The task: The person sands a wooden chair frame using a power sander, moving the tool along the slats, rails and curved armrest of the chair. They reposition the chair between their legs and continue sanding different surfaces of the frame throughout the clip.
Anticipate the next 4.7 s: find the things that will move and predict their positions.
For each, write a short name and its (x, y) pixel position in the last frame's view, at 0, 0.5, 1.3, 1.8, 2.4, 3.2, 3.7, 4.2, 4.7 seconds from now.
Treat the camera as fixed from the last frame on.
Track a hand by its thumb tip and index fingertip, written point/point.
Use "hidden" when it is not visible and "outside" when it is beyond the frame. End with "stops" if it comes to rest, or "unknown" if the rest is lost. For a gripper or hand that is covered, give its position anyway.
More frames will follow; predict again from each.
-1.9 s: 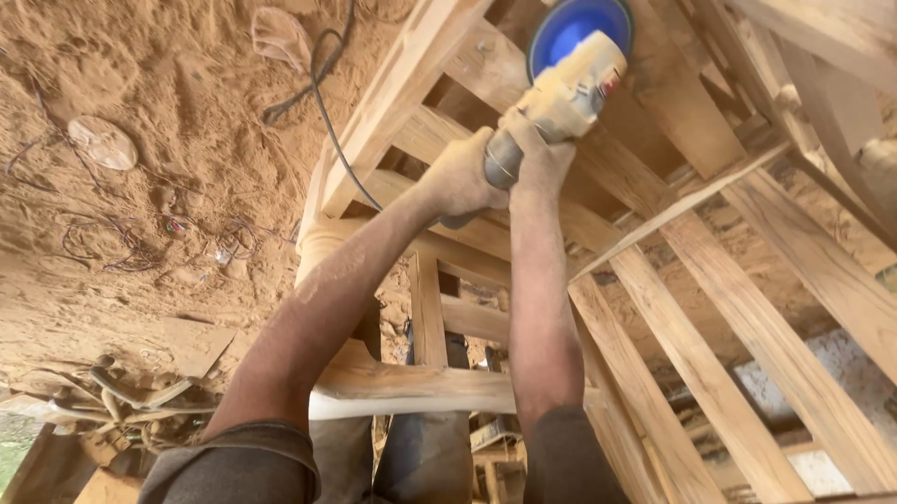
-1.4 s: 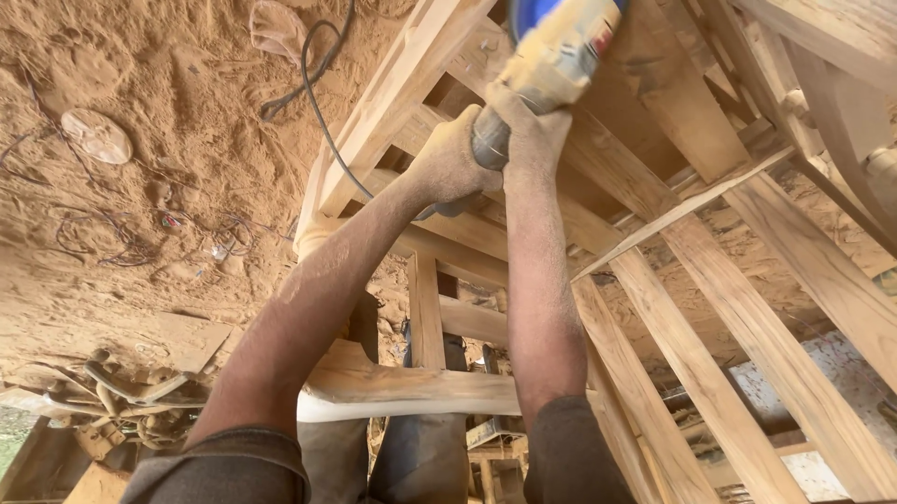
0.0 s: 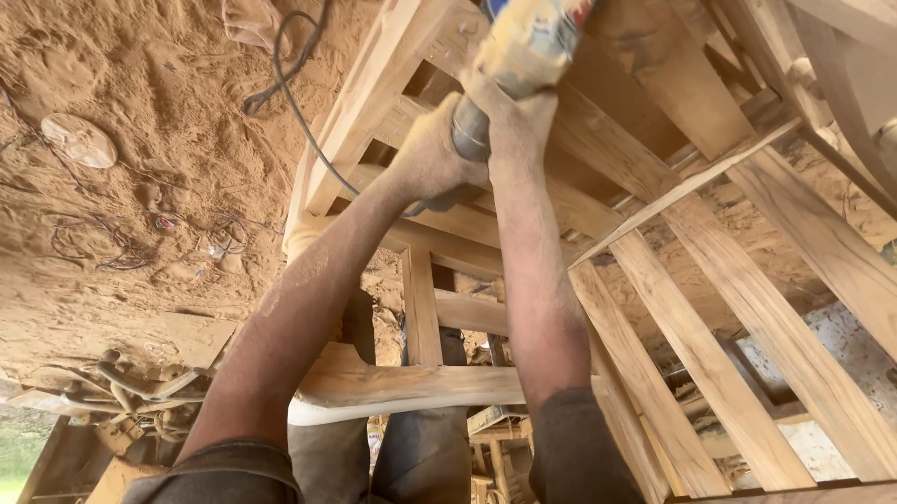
dusty power sander with blue disc: (516, 63) (529, 45) (543, 57) (564, 80) (563, 74) (540, 62) (544, 87) (514, 50) (564, 105)
left hand: (497, 180)/(482, 118) (496, 162)/(489, 93) (490, 168)/(484, 102) (505, 184)/(501, 130) (509, 179)/(507, 122) (493, 165)/(495, 105) (495, 198)/(493, 141) (507, 163)/(490, 98) (512, 204)/(505, 153)
right hand: (472, 82)/(494, 59) (484, 59)/(512, 39) (498, 68)/(518, 54) (518, 88)/(545, 71) (517, 85)/(537, 68) (499, 67)/(522, 48) (499, 102)/(526, 81) (472, 68)/(486, 40) (523, 114)/(542, 95)

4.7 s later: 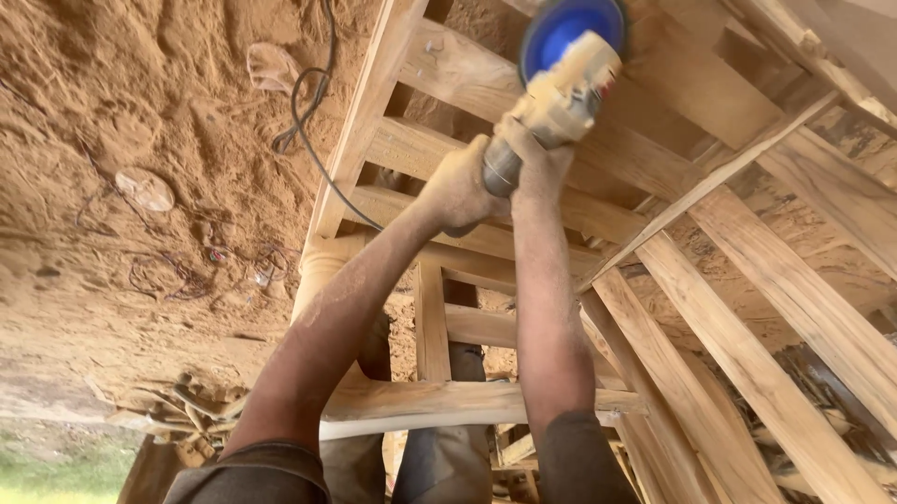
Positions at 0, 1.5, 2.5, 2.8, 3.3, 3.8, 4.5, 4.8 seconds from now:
dusty power sander with blue disc: (552, 108) (527, 76) (461, 61) (547, 114) (620, 152) (498, 123) (499, 104) (568, 142)
left hand: (508, 213)/(499, 162) (516, 173)/(494, 121) (474, 163)/(456, 104) (542, 204)/(521, 151) (575, 226)/(561, 180) (503, 212)/(483, 161) (514, 194)/(497, 146) (551, 228)/(535, 180)
right hand: (509, 122)/(532, 102) (488, 93)/(502, 70) (427, 83)/(447, 62) (514, 137)/(527, 105) (586, 160)/(603, 149) (467, 147)/(476, 126) (469, 133)/(487, 103) (537, 165)/(548, 138)

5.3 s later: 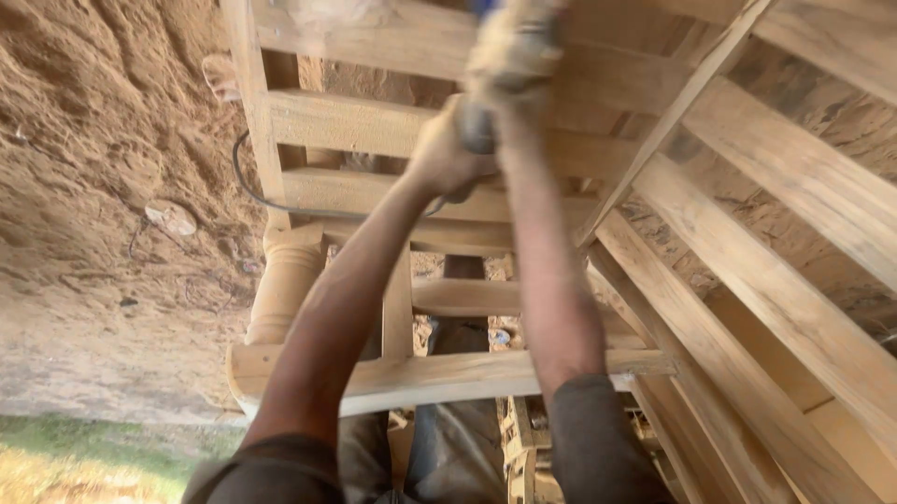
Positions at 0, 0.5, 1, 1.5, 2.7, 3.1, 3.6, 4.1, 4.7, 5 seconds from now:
dusty power sander with blue disc: (509, 63) (560, 51) (542, 43) (454, 37) (637, 45) (624, 83) (571, 44) (577, 35) (558, 56) (616, 69)
left hand: (500, 157)/(474, 114) (541, 154)/(515, 105) (518, 144)/(495, 97) (474, 141)/(449, 91) (589, 141)/(578, 83) (582, 177)/(564, 118) (540, 153)/(524, 91) (559, 143)/(545, 77) (538, 157)/(520, 99) (572, 159)/(561, 104)
right hand: (473, 69)/(499, 41) (516, 72)/(537, 40) (502, 63)/(523, 33) (419, 66)/(431, 42) (622, 48)/(622, 36) (601, 91)/(595, 78) (550, 66)/(560, 39) (550, 53)/(561, 29) (537, 71)/(541, 51) (597, 73)/(606, 52)

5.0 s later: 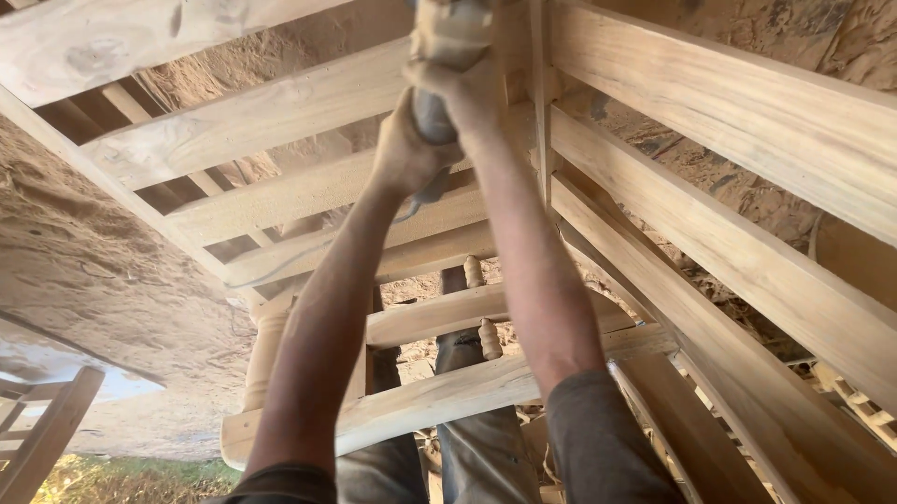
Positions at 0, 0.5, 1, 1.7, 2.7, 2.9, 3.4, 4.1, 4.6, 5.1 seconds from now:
dusty power sander with blue disc: (451, 45) (291, 81) (457, 13) (416, 63) (474, 25) (474, 29) (229, 120) (449, 45) (459, 27) (257, 94)
left hand: (462, 151)/(435, 99) (360, 167)/(331, 127) (471, 120)/(441, 74) (437, 160)/(417, 125) (478, 136)/(447, 86) (478, 140)/(443, 82) (302, 193)/(289, 166) (469, 152)/(442, 110) (469, 141)/(436, 97) (318, 185)/(294, 146)
right hand: (413, 68)/(425, 37) (277, 123)/(283, 90) (423, 39)/(436, 14) (380, 99)/(398, 52) (436, 56)/(459, 23) (430, 60)/(453, 27) (212, 152)/(237, 146) (418, 80)/(445, 34) (423, 63)/(443, 29) (235, 135)/(243, 101)

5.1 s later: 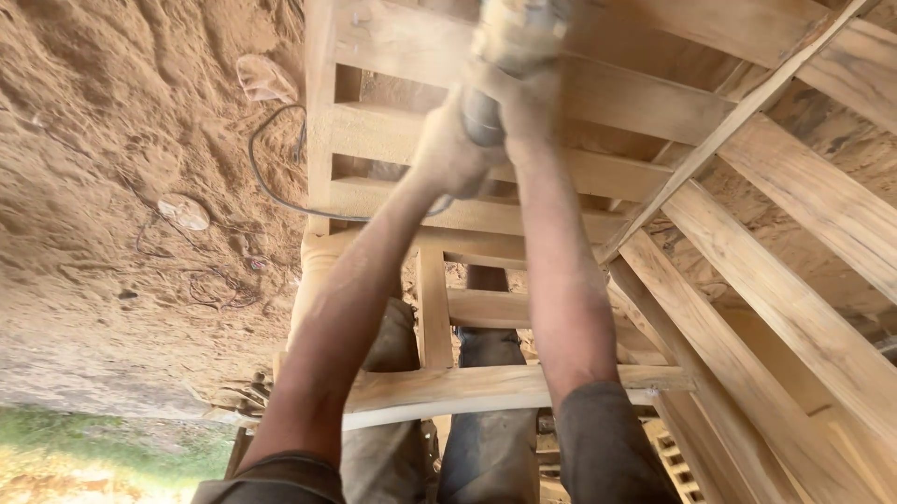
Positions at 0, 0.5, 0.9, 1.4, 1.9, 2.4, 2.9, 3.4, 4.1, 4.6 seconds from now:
dusty power sander with blue disc: (514, 45) (373, 18) (583, 73) (693, 98) (683, 98) (480, 38) (692, 106) (514, 52) (563, 81) (702, 104)
left hand: (509, 153)/(486, 104) (419, 119)/(402, 65) (575, 167)/(553, 115) (637, 177)/(630, 130) (639, 182)/(635, 130) (495, 142)/(483, 94) (646, 186)/(629, 134) (505, 148)/(485, 106) (556, 171)/(532, 121) (658, 196)/(632, 132)
right hand: (478, 70)/(494, 43) (342, 38)/(358, 28) (550, 89)/(556, 66) (668, 104)/(673, 85) (650, 104)/(650, 87) (461, 69)/(478, 35) (664, 109)/(674, 91) (478, 66)/(496, 47) (530, 99)/(543, 70) (663, 116)/(678, 99)

